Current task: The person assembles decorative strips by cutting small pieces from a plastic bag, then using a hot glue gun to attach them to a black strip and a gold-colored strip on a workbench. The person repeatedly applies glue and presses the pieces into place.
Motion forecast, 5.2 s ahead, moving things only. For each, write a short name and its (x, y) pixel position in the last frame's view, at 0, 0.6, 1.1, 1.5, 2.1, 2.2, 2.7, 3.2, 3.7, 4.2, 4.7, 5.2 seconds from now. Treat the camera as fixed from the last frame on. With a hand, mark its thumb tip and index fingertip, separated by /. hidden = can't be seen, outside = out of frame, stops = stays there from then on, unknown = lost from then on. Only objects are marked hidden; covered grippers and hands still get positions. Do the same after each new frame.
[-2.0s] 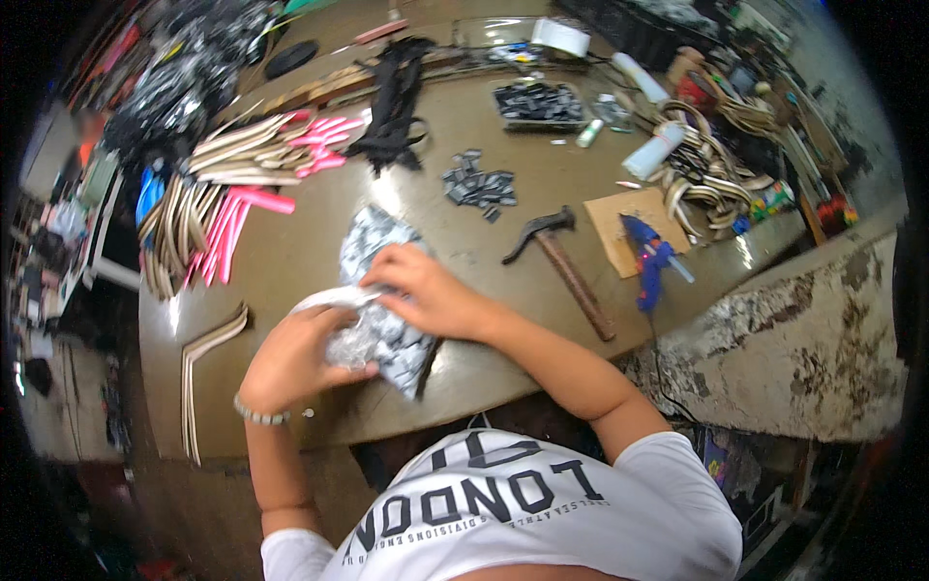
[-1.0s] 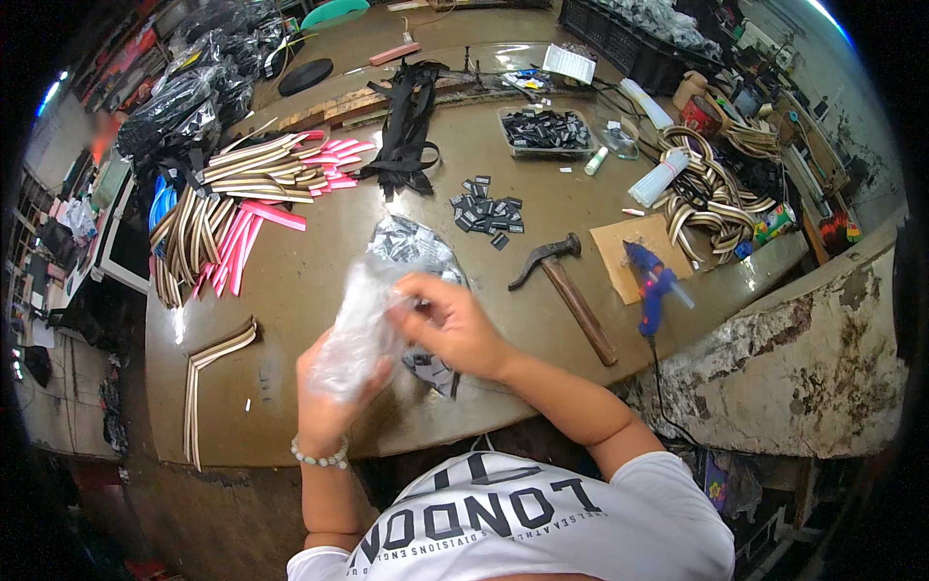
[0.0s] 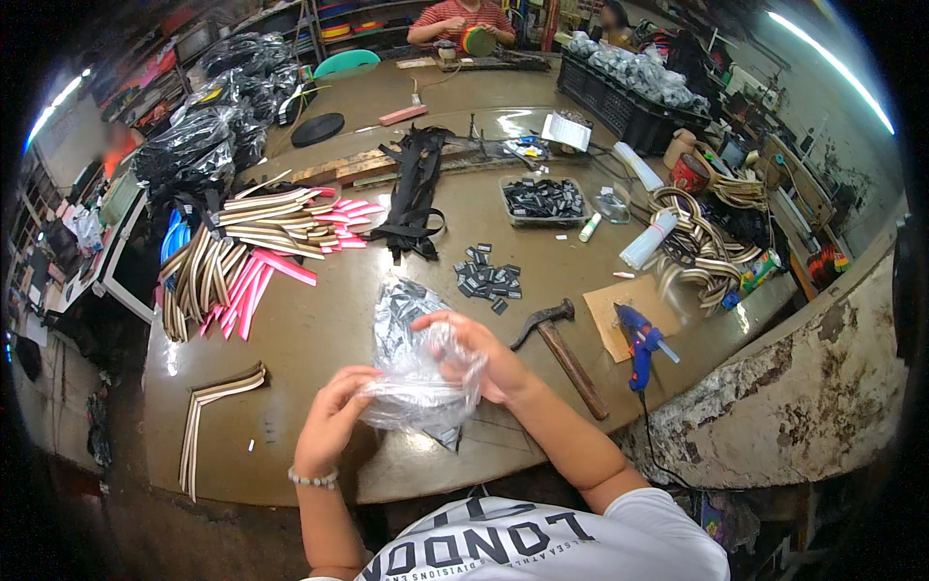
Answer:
clear plastic bag of labels: (418, 366) (387, 384) (354, 366) (393, 378) stops
white and green inhaler tube: (589, 227) (589, 227) (589, 227) (589, 227) (620, 185) (578, 156) (390, 406) outside (582, 538) (580, 489) (538, 443) (599, 494)
small white inhaler cap: hidden hidden hidden hidden hidden hidden (366, 408) (245, 348) (275, 325) (283, 330) stops
left hand: (371, 389)/(380, 378) (334, 391)/(329, 337) (273, 338)/(281, 315) (313, 391)/(302, 351) (268, 374)/(255, 354) (280, 369)/(260, 342) (357, 394)/(347, 408) (227, 334)/(257, 361) (259, 311)/(282, 326) (263, 314)/(290, 333) stops
right hand: (437, 334)/(419, 322) (449, 316)/(428, 317) (431, 335)/(416, 326) (540, 277)/(521, 229) (603, 183)/(613, 187) (579, 178)/(575, 179) (385, 422)/(375, 397) outside outside (450, 546)/(451, 529) (502, 440)/(485, 451) (527, 447)/(529, 474)

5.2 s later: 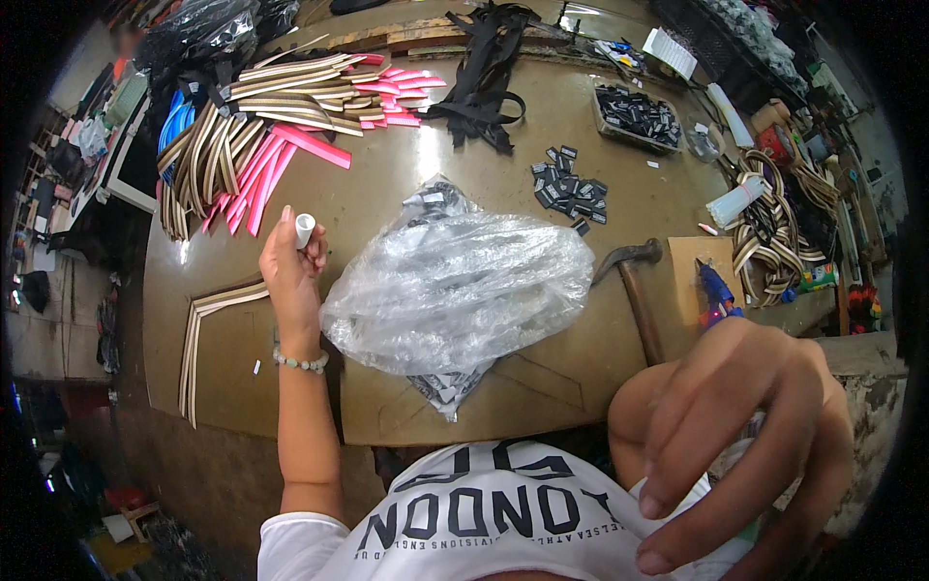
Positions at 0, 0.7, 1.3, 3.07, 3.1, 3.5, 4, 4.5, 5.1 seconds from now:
clear plastic bag of labels: (456, 298) (456, 298) (456, 298) (444, 275) (460, 272) (450, 263) (452, 260) (467, 253) (473, 248)
white and green inhaler tube: (721, 555) (479, 238) (378, 259) (667, 133) stops
small white inhaler cap: (303, 228) (342, 242) (345, 273) hidden hidden hidden hidden hidden hidden
left hand: (280, 209)/(311, 228) (335, 249)/(339, 222) (362, 287)/(360, 289) (375, 245)/(368, 218) (386, 249)/(380, 223) (406, 257)/(401, 224) (414, 259)/(399, 238) (402, 251)/(398, 236) (426, 212)/(415, 191)
right hand: (712, 535)/(702, 565) (481, 298)/(463, 238) (376, 209)/(378, 252) (463, 233)/(444, 211) (453, 238)/(437, 219) (459, 238)/(446, 215) (510, 209)/(500, 184) outside (632, 527)/(572, 561)

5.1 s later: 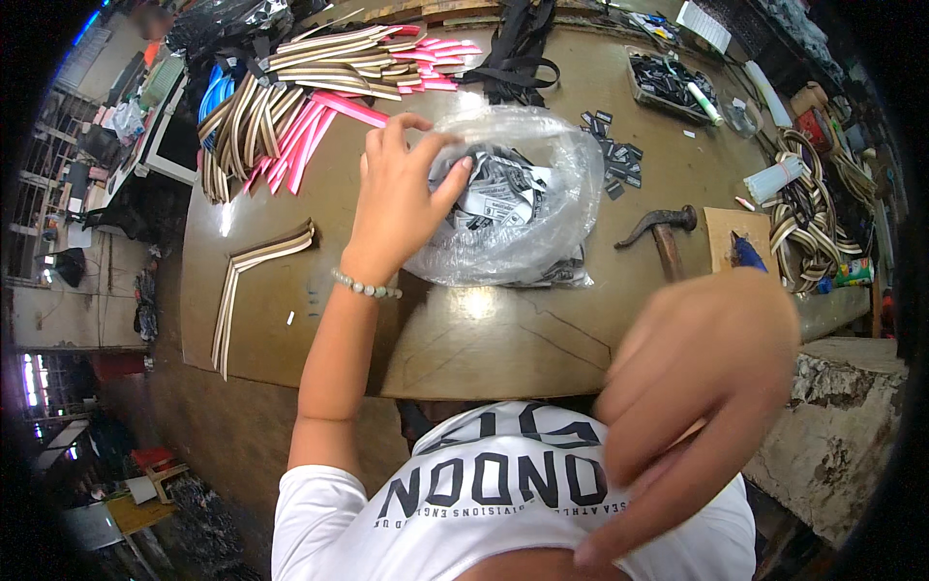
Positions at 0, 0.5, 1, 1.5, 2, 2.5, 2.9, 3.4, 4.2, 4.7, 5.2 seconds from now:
clear plastic bag of labels: (505, 200) (484, 208) (482, 205) (495, 202) stops
black and white label strip: hidden (431, 93) (398, 68) (430, 83) (416, 130) (556, 110) (582, 55) (544, 178) (420, 169) (374, 172) (374, 113)
left hand: (460, 166)/(449, 147) (388, 75)/(408, 77) (365, 84)/(388, 68) (366, 78)/(382, 70) (311, 77)/(336, 75) (505, 160)/(494, 100) (446, 132)/(441, 135) (529, 179)/(487, 162) (428, 183)/(456, 143) (362, 199)/(395, 134) (358, 193)/(370, 83)
right hand: (643, 491)/(575, 521) (513, 182)/(520, 162) (493, 178)/(520, 148) (499, 139)/(495, 125) (504, 109)/(498, 97) (594, 70)/(566, 53) (808, 81)/(771, 24) (596, 182)/(560, 155) (801, 199)/(801, 192) (799, 211)/(805, 197) (871, 158)/(875, 157)

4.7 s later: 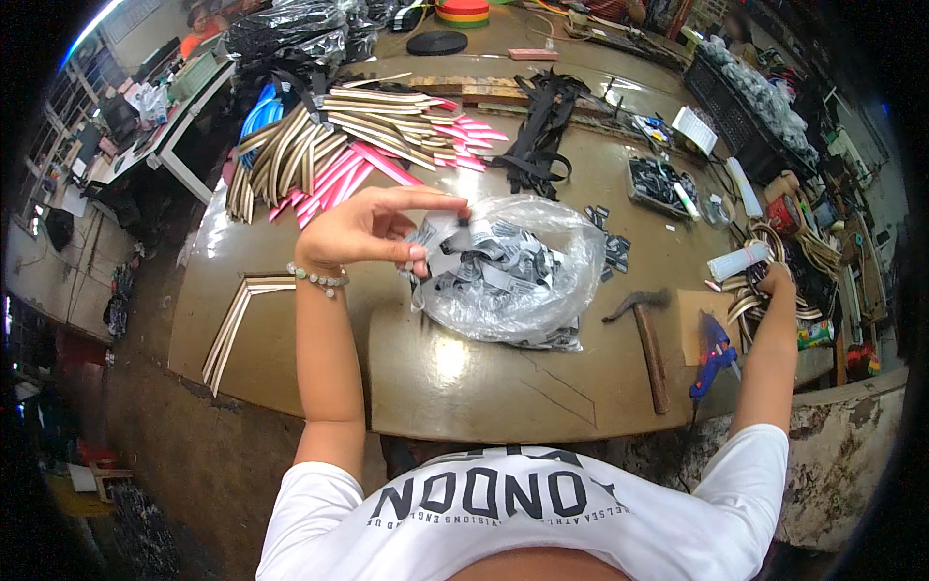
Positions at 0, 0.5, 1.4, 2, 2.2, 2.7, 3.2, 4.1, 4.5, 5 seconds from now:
clear plastic bag of labels: (508, 272) (508, 272) (508, 272) (508, 272) (508, 272) (508, 272) (508, 272) (500, 259) (493, 278) (496, 329)
black-handled scissors: hidden hidden (613, 188) (515, 271) (509, 268) (508, 268) (682, 235) (671, 264) (666, 276) (666, 276)
black and white label strip: (433, 232) (447, 184) (514, 218) (425, 215) (432, 218) (430, 219) (430, 173) (315, 217) hidden hidden
left hand: (420, 253)/(454, 204) (421, 247)/(446, 157) (486, 250)/(499, 227) (422, 242)/(443, 186) (429, 246)/(451, 195) (421, 245)/(445, 193) (405, 180)/(406, 176) (355, 195)/(349, 211) (507, 218)/(483, 218) (524, 402)/(519, 295)
right hand: (764, 289)/(770, 276) (834, 231)/(838, 230) (560, 194)/(554, 207) (490, 292)/(520, 305) (488, 292)/(519, 302) (483, 292)/(519, 303) (667, 238)/(688, 246) (633, 188)/(622, 178) (463, 330)/(481, 191) (471, 311)/(462, 284)

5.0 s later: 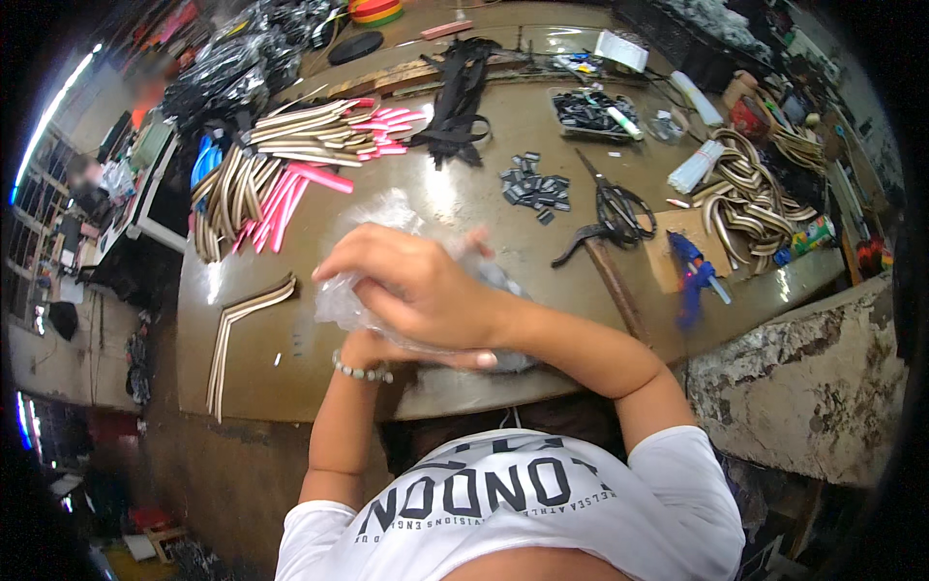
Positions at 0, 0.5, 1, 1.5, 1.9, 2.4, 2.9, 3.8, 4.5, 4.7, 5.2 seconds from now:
clear plastic bag of labels: (428, 298) (473, 304) (487, 287) (486, 237) (310, 274) (373, 207) (478, 318) (434, 263) (415, 275) (515, 201) outside
black and white label strip: hidden hidden hidden hidden hidden hidden hidden hidden hidden (358, 249) (381, 254)
left hand: (467, 366)/(448, 260) (442, 278)/(433, 257) (496, 288)/(490, 258) (439, 267)/(429, 251) (265, 240)/(271, 220) (339, 218)/(341, 210) (412, 277)/(403, 243) (393, 248)/(391, 223) (391, 252)/(381, 241) (379, 244)/(380, 200) (385, 221)/(388, 194)
right hand: (361, 283)/(339, 259) (455, 326)/(445, 270) (462, 311)/(395, 154) (451, 214)/(429, 174) (442, 160)/(441, 137) (415, 251)/(400, 235) (483, 260)/(399, 188) (405, 250)/(400, 229) (460, 273)/(442, 231) (578, 174)/(561, 155) (436, 193)/(421, 171)

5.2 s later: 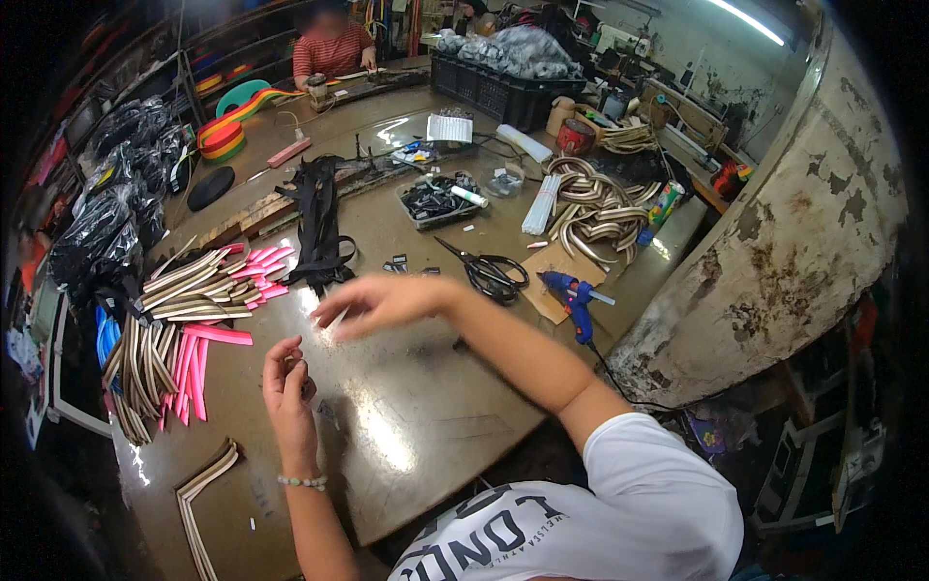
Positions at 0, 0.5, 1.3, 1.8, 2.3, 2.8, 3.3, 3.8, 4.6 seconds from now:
black-handled scissors: (486, 270) (486, 270) (474, 270) (475, 227) (428, 304) (405, 355) (413, 380) (405, 382) (404, 334)
black and white label strip: (309, 395) (328, 393) (353, 354) (325, 352) (367, 368) (337, 389) (319, 395) (325, 396) (367, 378)
left hand: (299, 363)/(293, 338) (284, 369)/(277, 345) (348, 359)/(352, 355) (330, 355)/(332, 353) (374, 373)/(371, 367) (336, 380)/(335, 361) (326, 391)/(322, 370) (335, 393)/(330, 371) (358, 379)/(329, 326)
right hand: (337, 325)/(314, 308) (336, 413)/(334, 420) (463, 265)/(475, 255) (477, 252)/(492, 240) (392, 341)/(404, 329) (396, 375)/(418, 376) (404, 402)/(435, 386) (398, 404)/(429, 394) (387, 370)/(402, 367)

